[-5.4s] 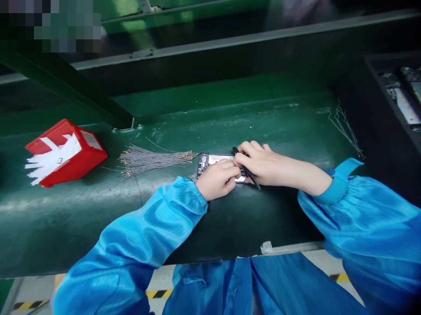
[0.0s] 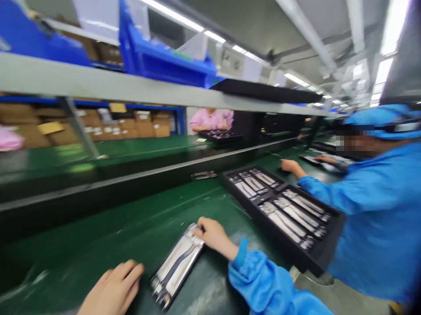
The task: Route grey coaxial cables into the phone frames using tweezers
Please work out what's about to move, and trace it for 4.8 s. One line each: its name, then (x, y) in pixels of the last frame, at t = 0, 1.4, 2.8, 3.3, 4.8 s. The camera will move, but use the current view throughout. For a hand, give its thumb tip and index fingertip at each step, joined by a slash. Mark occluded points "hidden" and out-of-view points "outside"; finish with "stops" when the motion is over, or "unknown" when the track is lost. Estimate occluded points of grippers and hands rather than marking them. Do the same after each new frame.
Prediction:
black tweezers: hidden (185, 250) (183, 258) (203, 235) (221, 254)
black and silver phone frame: (178, 265) (193, 258) (190, 259) (191, 260) (174, 270)
left hand: (135, 272)/(142, 271) (163, 277)/(162, 283) (162, 277)/(160, 285) (153, 282)/(157, 281) (188, 283)/(189, 288)
right hand: (194, 233)/(199, 232) (175, 263)/(176, 259) (171, 268)/(170, 268) (194, 244)/(194, 245) (211, 266)/(208, 265)

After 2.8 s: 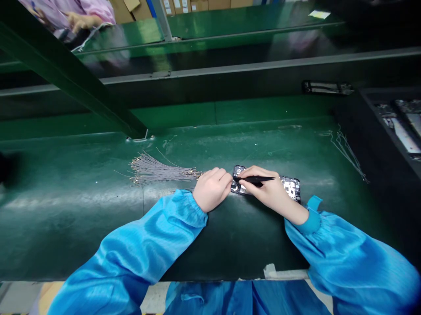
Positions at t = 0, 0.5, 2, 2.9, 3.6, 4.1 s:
black tweezers: (257, 179) (290, 170) (306, 200) (305, 201) (276, 186) (270, 183)
black and silver phone frame: (266, 185) (265, 185) (242, 181) stops
left hand: (231, 180)/(228, 184) (223, 180)/(226, 180) (255, 199)/(252, 201) (256, 196)/(256, 198) (252, 203)/(264, 204) (251, 200)/(261, 201)
right hand: (243, 180)/(241, 180) (273, 173)/(272, 174) (287, 202)/(282, 199) (288, 200)/(279, 194) (272, 196)/(265, 184) (270, 196)/(262, 182)

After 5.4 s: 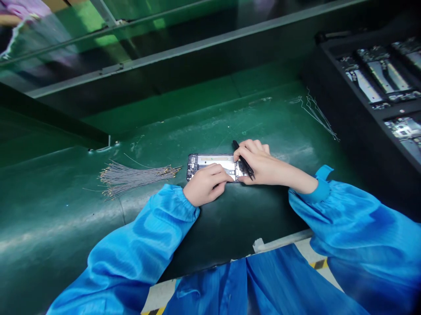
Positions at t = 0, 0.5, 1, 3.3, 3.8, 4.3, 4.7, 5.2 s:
black tweezers: (243, 161) (240, 158) (240, 162) outside outside (285, 149) (254, 199) (244, 153)
black and silver phone frame: (217, 168) (216, 169) (216, 169) (278, 41) stops
black and silver phone frame: (409, 140) (409, 140) (409, 140) outside outside (275, 168) (267, 175) (261, 168)
right hand: (240, 177)/(236, 161) (237, 177)/(234, 160) (234, 178)/(233, 164) (415, 162)/outside outside (286, 156)/(282, 148) (252, 206)/(246, 197) (236, 158)/(230, 151)

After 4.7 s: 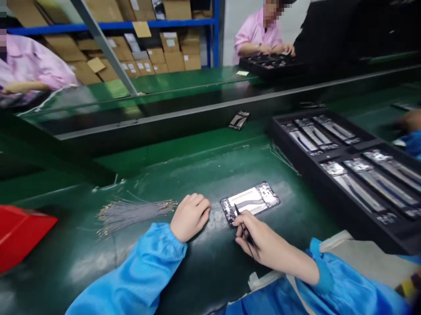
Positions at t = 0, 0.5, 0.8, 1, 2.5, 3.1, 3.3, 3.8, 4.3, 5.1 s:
black tweezers: (244, 227) (232, 186) (238, 190) (237, 192) (236, 207) (272, 183) (268, 197) (261, 209) (260, 209) (258, 221)
black and silver phone frame: (250, 203) (245, 197) (244, 197) (245, 197) (240, 196) (238, 197) (214, 204) stops
single grey coaxial cable: hidden hidden hidden hidden hidden (239, 238) (229, 225) hidden hidden hidden
left hand: (207, 207)/(208, 210) (213, 208)/(212, 210) (212, 205)/(211, 208) (211, 205)/(211, 207) (215, 208)/(213, 212) (221, 220)/(220, 224) (222, 222)/(219, 225) (228, 218)/(227, 220) stops
right hand: (244, 236)/(237, 226) (226, 191)/(221, 185) (227, 196)/(227, 196) (227, 196)/(226, 198) (224, 207)/(224, 211) (264, 185)/(267, 191) (252, 201)/(252, 203) (248, 214)/(245, 213) (247, 215)/(245, 214) (246, 221)/(242, 222)

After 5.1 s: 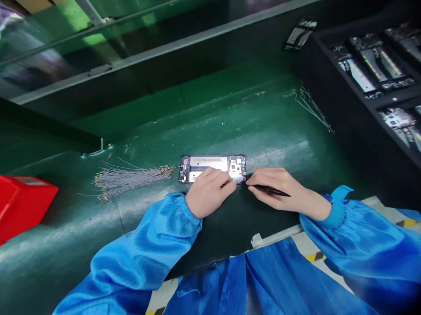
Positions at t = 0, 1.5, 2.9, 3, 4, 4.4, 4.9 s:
black tweezers: (268, 190) (241, 163) (234, 161) (234, 162) (233, 166) (228, 165) (224, 165)
left hand: (232, 184)/(230, 187) (223, 184)/(232, 183) (217, 183)/(228, 183) (216, 182)/(228, 183) (217, 183)/(226, 186) (216, 179)/(221, 181) (216, 180)/(221, 184)
right hand: (253, 189)/(248, 190) (243, 177)/(232, 166) (233, 178)/(228, 164) (234, 179)/(228, 164) (229, 180)/(226, 168) (223, 178)/(225, 169) (226, 176)/(221, 167)

